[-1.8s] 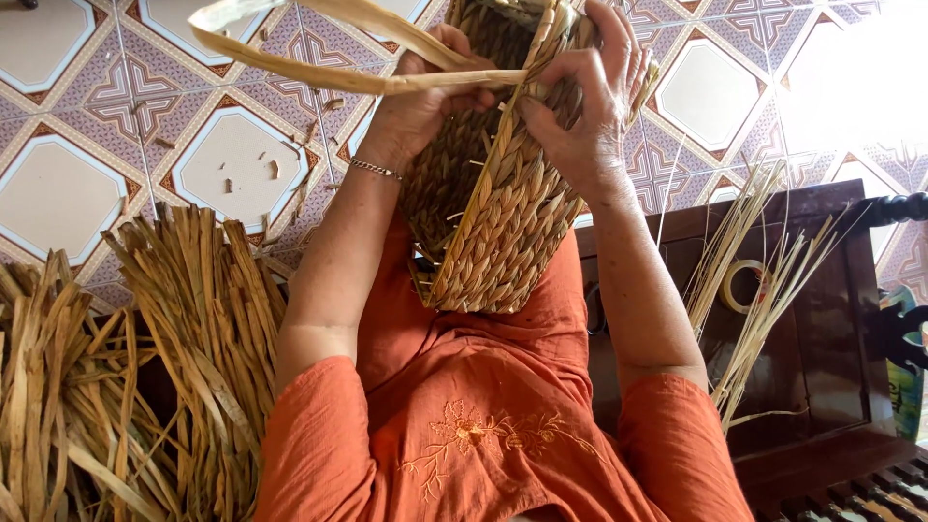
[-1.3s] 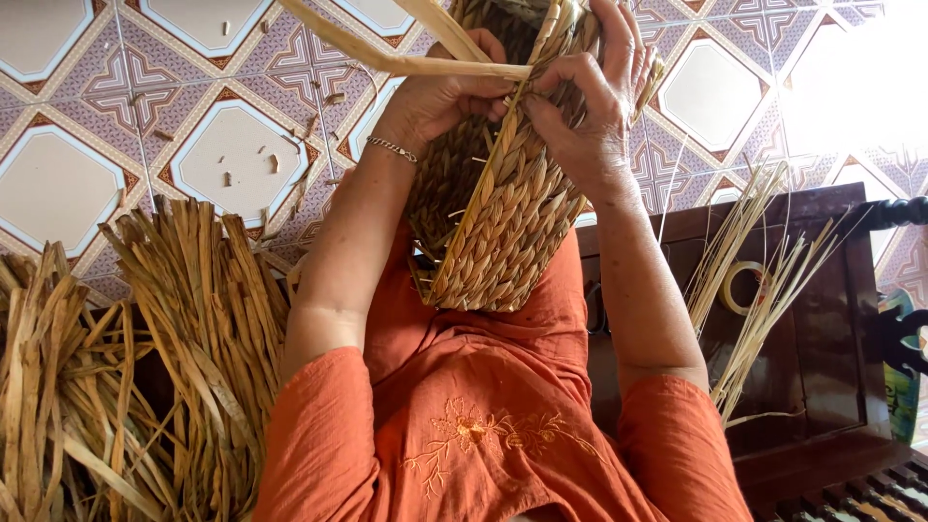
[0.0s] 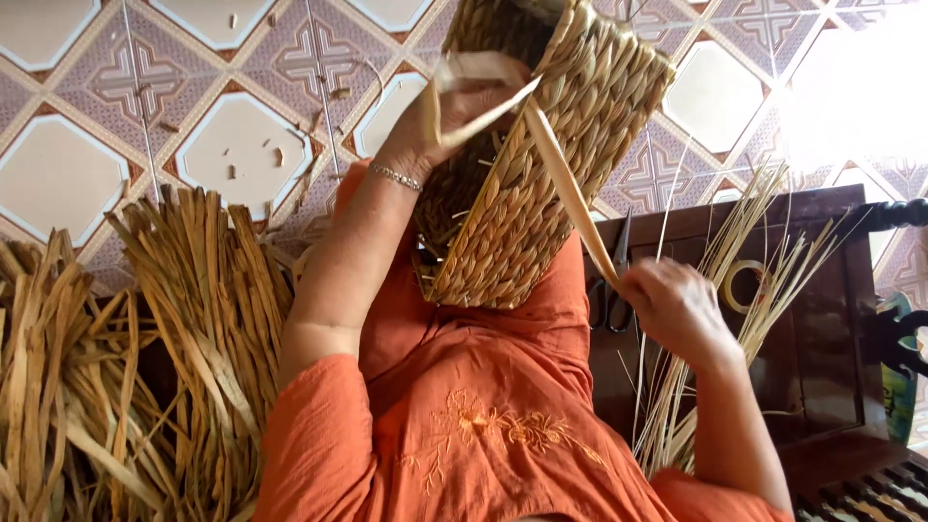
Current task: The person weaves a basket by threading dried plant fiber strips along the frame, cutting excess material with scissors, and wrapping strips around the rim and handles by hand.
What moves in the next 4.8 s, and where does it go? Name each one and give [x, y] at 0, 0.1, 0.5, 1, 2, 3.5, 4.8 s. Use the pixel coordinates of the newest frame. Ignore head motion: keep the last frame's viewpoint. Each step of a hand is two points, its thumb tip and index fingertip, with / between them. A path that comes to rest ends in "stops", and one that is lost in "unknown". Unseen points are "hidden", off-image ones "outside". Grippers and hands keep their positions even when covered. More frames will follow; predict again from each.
flat dried fiber strip: [534, 113] [550, 155] [568, 203] [569, 207] [475, 146] [328, 49] [289, 27]
left hand: [513, 97]/[524, 97] [514, 98]/[515, 95] [518, 92]/[520, 94] [517, 102]/[507, 109] [451, 63]/[460, 81] [392, 63]/[417, 82] [501, 99]/[508, 93]
right hand: [623, 281]/[627, 285] [630, 302]/[636, 309] [618, 265]/[615, 248] [551, 175]/[566, 193] [529, 102]/[579, 4] [529, 123]/[594, 11] [534, 127]/[540, 139]

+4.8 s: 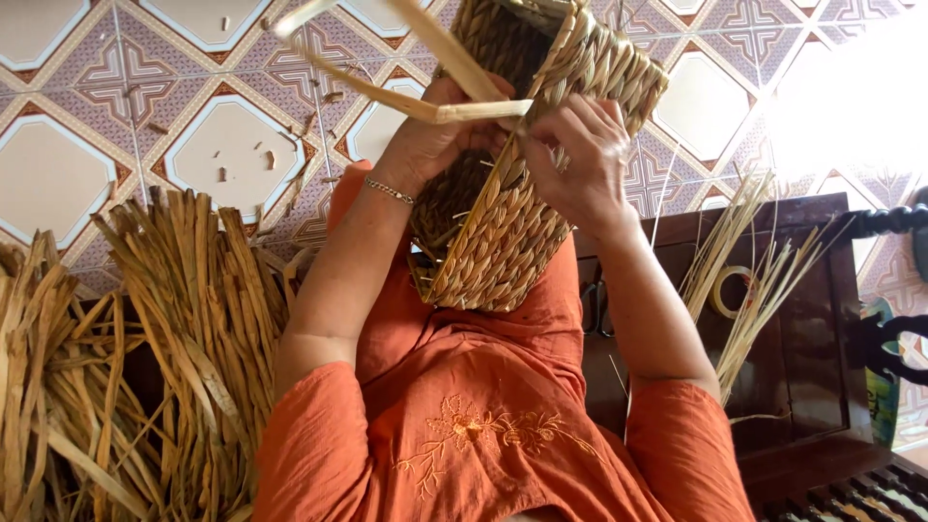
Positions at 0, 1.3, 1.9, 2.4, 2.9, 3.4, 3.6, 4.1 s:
woven rectangular basket: [522, 145] [517, 145] [515, 144] [505, 142] [473, 162] [471, 178] [475, 176] [474, 183]
flat dried fiber strip: [290, 26] [551, 233] [552, 212] [481, 200] [514, 192] [508, 229] [518, 214] [390, 88]
left hand: [501, 103]/[507, 97] [510, 128]/[508, 91] [507, 134]/[506, 115] [494, 119]/[499, 129] [517, 122]/[526, 133] [500, 150]/[513, 176] [492, 134]/[510, 150] [328, 33]/[327, 33]
right hand: [534, 131]/[540, 143] [527, 172]/[541, 177] [551, 191]/[547, 214] [533, 66]/[550, 7] [573, 98]/[593, 74] [573, 162]/[582, 153] [577, 160]/[582, 151] [549, 218]/[592, 133]

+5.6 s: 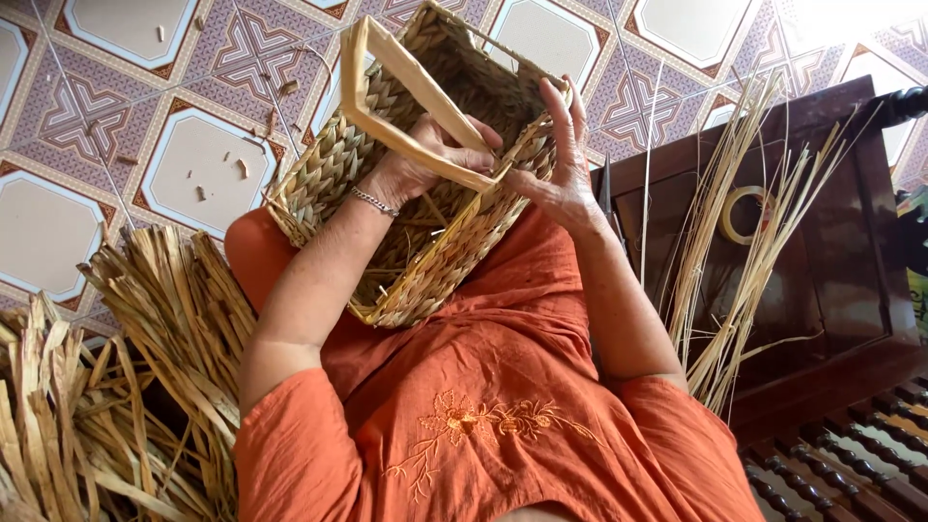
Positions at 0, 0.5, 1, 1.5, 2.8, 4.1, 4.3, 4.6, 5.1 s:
flat dried fiber strip: [357, 43] [410, 69] [375, 44] [503, 172] [543, 258] [534, 282] [535, 282] [535, 281] [529, 272]
left hand: [487, 158]/[495, 140] [485, 158]/[494, 148] [498, 160]/[500, 155] [496, 143]/[504, 142] [496, 177]/[501, 159] [530, 146]/[523, 148] [532, 146]/[524, 149] [530, 147]/[529, 141] [494, 170]/[505, 154]
right hand: [511, 183]/[549, 86] [503, 173]/[565, 92] [509, 178]/[520, 170] [609, 272]/[607, 276] [502, 223]/[520, 246] [548, 140]/[550, 134] [549, 141]/[548, 130] [549, 135]/[549, 132] [548, 195]/[543, 202]

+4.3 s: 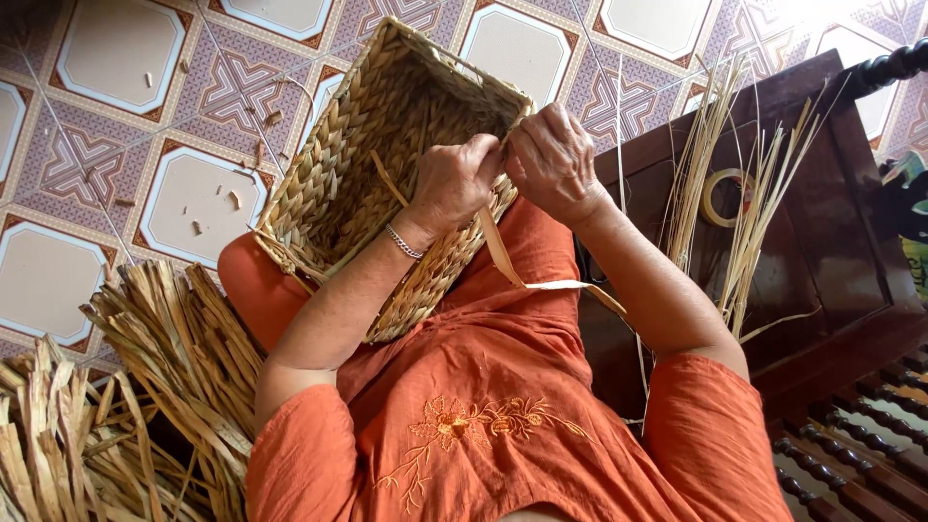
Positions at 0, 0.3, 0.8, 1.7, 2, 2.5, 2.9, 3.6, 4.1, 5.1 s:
flat dried fiber strip: [519, 283] [519, 282] [513, 274] [460, 202] [331, 142] [254, 127] [280, 133] [310, 103] [371, 104] [518, 243]
left hand: [502, 149]/[495, 152] [500, 150]/[498, 145] [468, 176]/[477, 159] [440, 160]/[454, 180] [298, 107]/[325, 113] [147, 87]/[110, 83] [116, 98]/[108, 104] [452, 187]/[453, 164] [454, 182]/[458, 162] [458, 180]/[466, 171]
right hand: [517, 142]/[515, 132] [518, 137]/[516, 134] [523, 196]/[519, 203] [475, 170]/[491, 122] [475, 179]/[490, 144] [469, 197]/[485, 134] [480, 193]/[492, 139] [471, 191]/[487, 131] [468, 199]/[513, 115] [610, 330]/[615, 335]

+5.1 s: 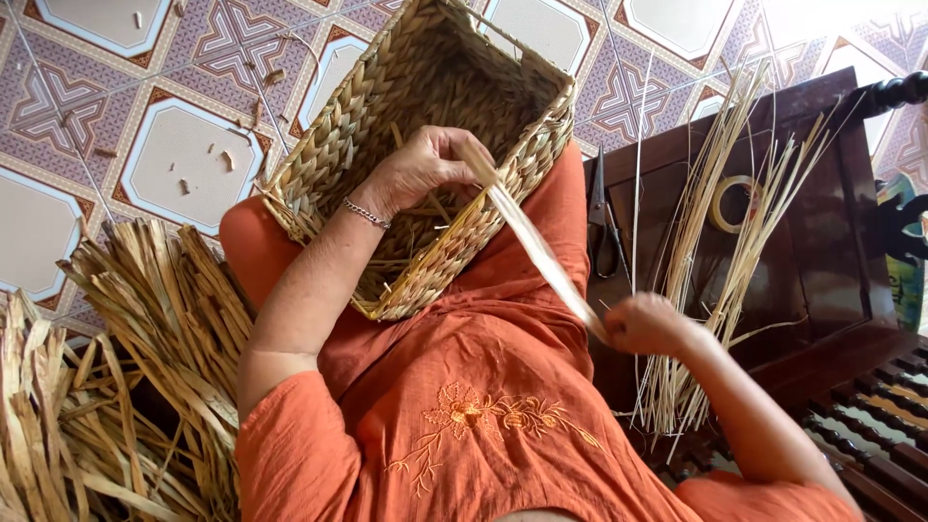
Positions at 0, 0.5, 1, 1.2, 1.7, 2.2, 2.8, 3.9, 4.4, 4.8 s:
flat dried fiber strip: [529, 239] [549, 266] [513, 256] [513, 255] [490, 242] [306, 106] [315, 118] [381, 103] [388, 110] [481, 203]
left hand: [480, 171]/[488, 162] [496, 191]/[498, 148] [480, 189]/[486, 161] [482, 190]/[486, 168] [461, 169]/[469, 167] [268, 80]/[267, 88] [224, 85]/[223, 64] [466, 185]/[468, 170] [458, 181]/[461, 173] [463, 188]/[472, 172]
right hand: [609, 333]/[613, 338] [538, 236]/[528, 218] [495, 236]/[512, 255] [501, 239]/[517, 259] [497, 189]/[495, 183] [479, 195]/[481, 153] [481, 195]/[482, 161] [478, 198]/[503, 140] [475, 203]/[484, 201] [562, 299]/[573, 305]

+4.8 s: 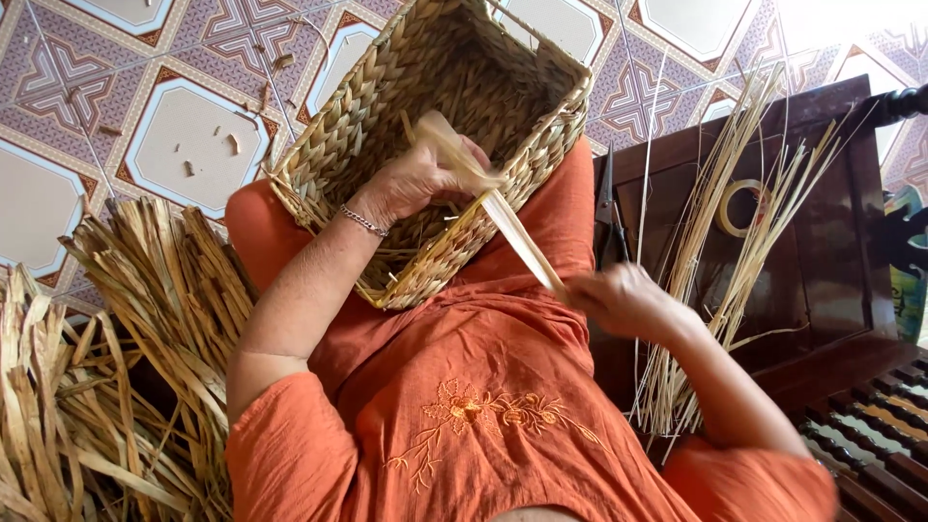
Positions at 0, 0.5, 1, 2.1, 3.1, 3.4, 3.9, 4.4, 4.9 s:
flat dried fiber strip: [490, 197] [547, 272] [507, 264] [343, 124] [376, 111] [384, 109] [421, 102] [408, 99] [500, 247]
left hand: [474, 181]/[483, 165] [481, 193]/[479, 188] [476, 187]/[469, 185] [308, 92]/[317, 98] [369, 111]/[389, 127] [453, 181]/[451, 160] [465, 183]/[464, 165] [465, 191]/[465, 185] [456, 188]/[446, 187]
right hand: [568, 297]/[579, 303] [565, 258]/[560, 252] [480, 239]/[495, 253] [480, 191]/[484, 158] [473, 196]/[487, 155] [471, 197]/[484, 153] [475, 201]/[510, 147] [478, 201]/[484, 200] [579, 332]/[576, 341]

